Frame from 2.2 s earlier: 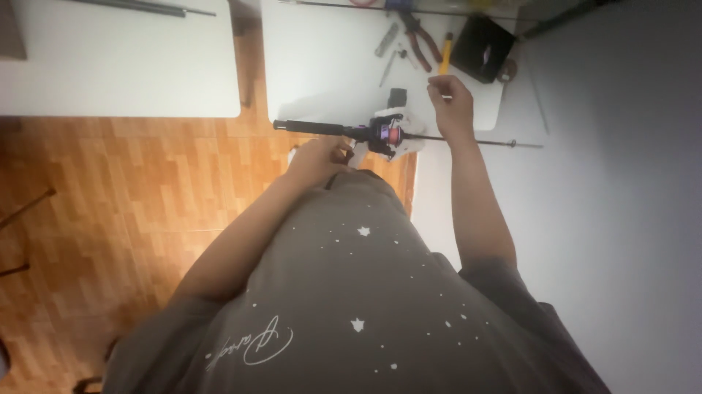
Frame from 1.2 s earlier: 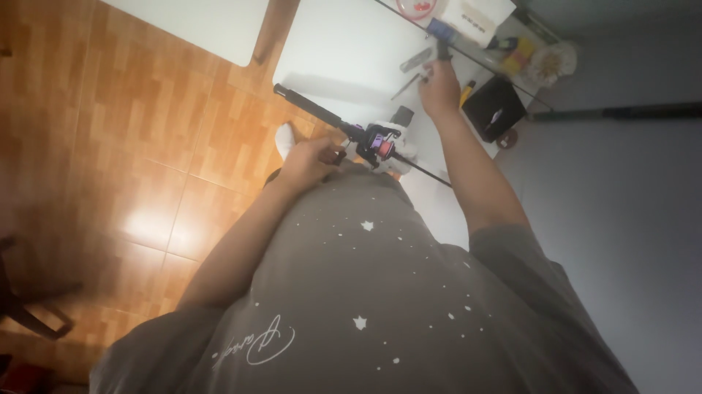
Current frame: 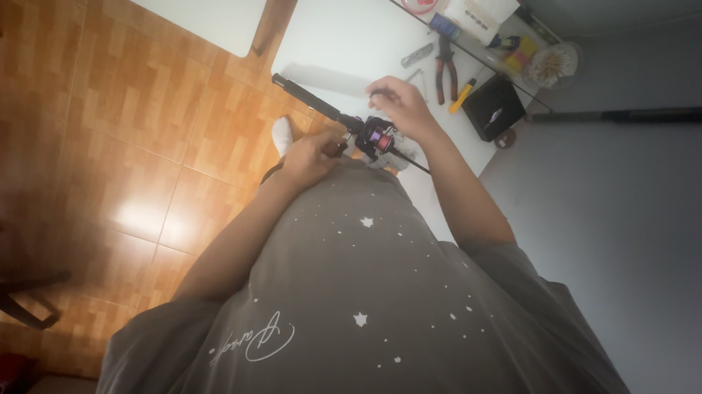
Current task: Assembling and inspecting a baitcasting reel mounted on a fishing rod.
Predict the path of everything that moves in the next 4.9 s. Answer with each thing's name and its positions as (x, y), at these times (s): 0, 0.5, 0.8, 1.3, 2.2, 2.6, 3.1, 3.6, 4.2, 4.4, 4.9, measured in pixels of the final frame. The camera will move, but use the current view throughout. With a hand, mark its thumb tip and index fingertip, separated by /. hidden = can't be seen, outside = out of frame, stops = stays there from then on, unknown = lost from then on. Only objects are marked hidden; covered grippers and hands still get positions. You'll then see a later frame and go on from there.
left hand: (339, 163)/(339, 145) (341, 162)/(339, 145) (342, 163)/(340, 146) (346, 164)/(340, 145) (341, 146)/(331, 142) stops
right hand: (375, 100)/(370, 92) (364, 111)/(357, 108) (364, 110)/(355, 107) (363, 112)/(355, 108) (348, 105)/(367, 109) stops

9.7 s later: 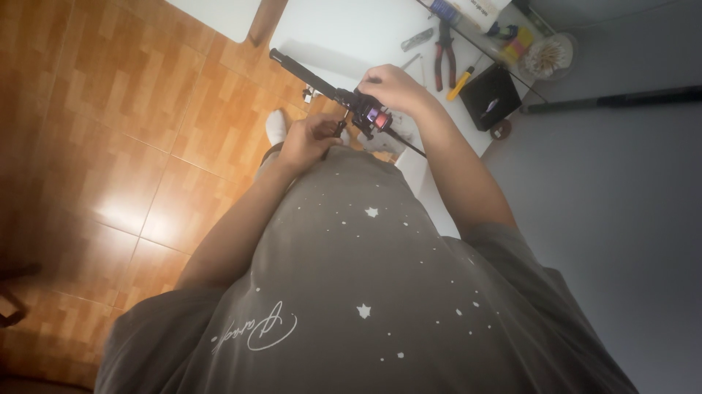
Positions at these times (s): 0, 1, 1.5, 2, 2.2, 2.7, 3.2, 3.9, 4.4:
black reel crank handle: (340, 129) (338, 129) (333, 127) (342, 122) (339, 130) (333, 145) (339, 132) (337, 133) (332, 150)

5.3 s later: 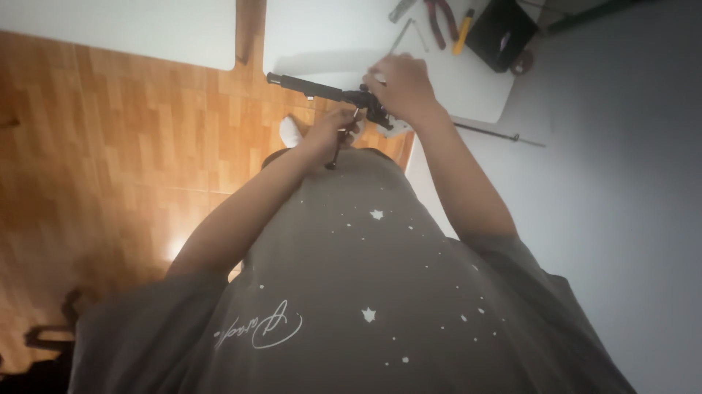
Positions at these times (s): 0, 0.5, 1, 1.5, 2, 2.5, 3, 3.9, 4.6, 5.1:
black reel crank handle: (341, 140) (338, 152) (362, 157) (355, 148) (355, 156) (353, 157) (354, 154) stops
small black screw cap: (364, 88) (364, 88) (364, 88) (359, 90) (357, 91) (359, 92) (356, 93) (355, 92) (350, 93) (347, 92)
purple and black fishing reel on rod: (377, 111) (394, 107) (394, 107) (387, 112) (385, 113) (389, 114) (387, 114) (381, 112) (376, 112) (372, 112)
left hand: (348, 114)/(360, 117) (345, 130)/(355, 133) (354, 142)/(367, 148) (362, 99)/(368, 96) (361, 99)/(362, 98) (369, 100)/(364, 98) (366, 100)/(366, 95) (360, 95)/(364, 85) (351, 92)/(361, 74) (349, 89)/(350, 67)
right hand: (367, 83)/(375, 88) (372, 149)/(370, 140) (363, 135)/(352, 149) (361, 140)/(361, 132) (357, 142)/(358, 134) (364, 138)/(356, 136) (365, 131)/(356, 127) (357, 133)/(354, 127) (356, 133)/(346, 128) (355, 133)/(344, 130)

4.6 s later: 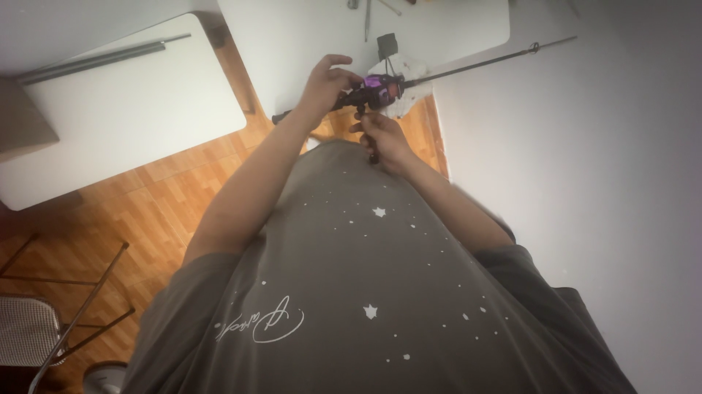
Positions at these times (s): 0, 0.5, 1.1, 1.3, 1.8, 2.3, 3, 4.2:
left hand: (345, 81)/(349, 61) (344, 81)/(339, 60) (338, 81)/(342, 62) (352, 81)/(355, 81) (354, 84)/(353, 88) (347, 85)/(350, 87) (353, 83)/(350, 87) (345, 83)/(356, 77)

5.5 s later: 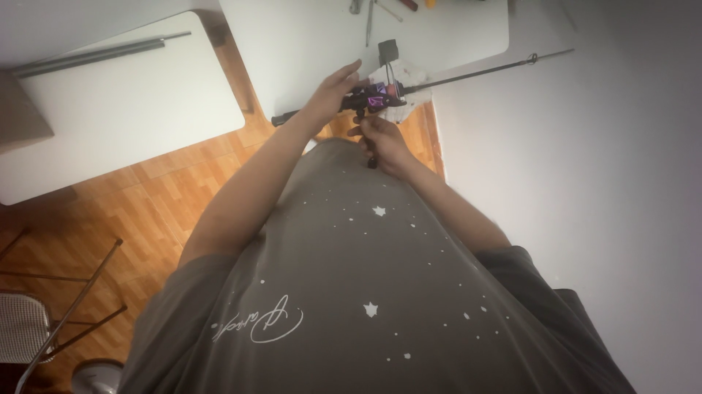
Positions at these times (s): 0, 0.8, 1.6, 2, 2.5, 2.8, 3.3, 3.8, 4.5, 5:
left hand: (352, 73)/(360, 61) (346, 90)/(355, 84) (350, 90)/(359, 82) stops

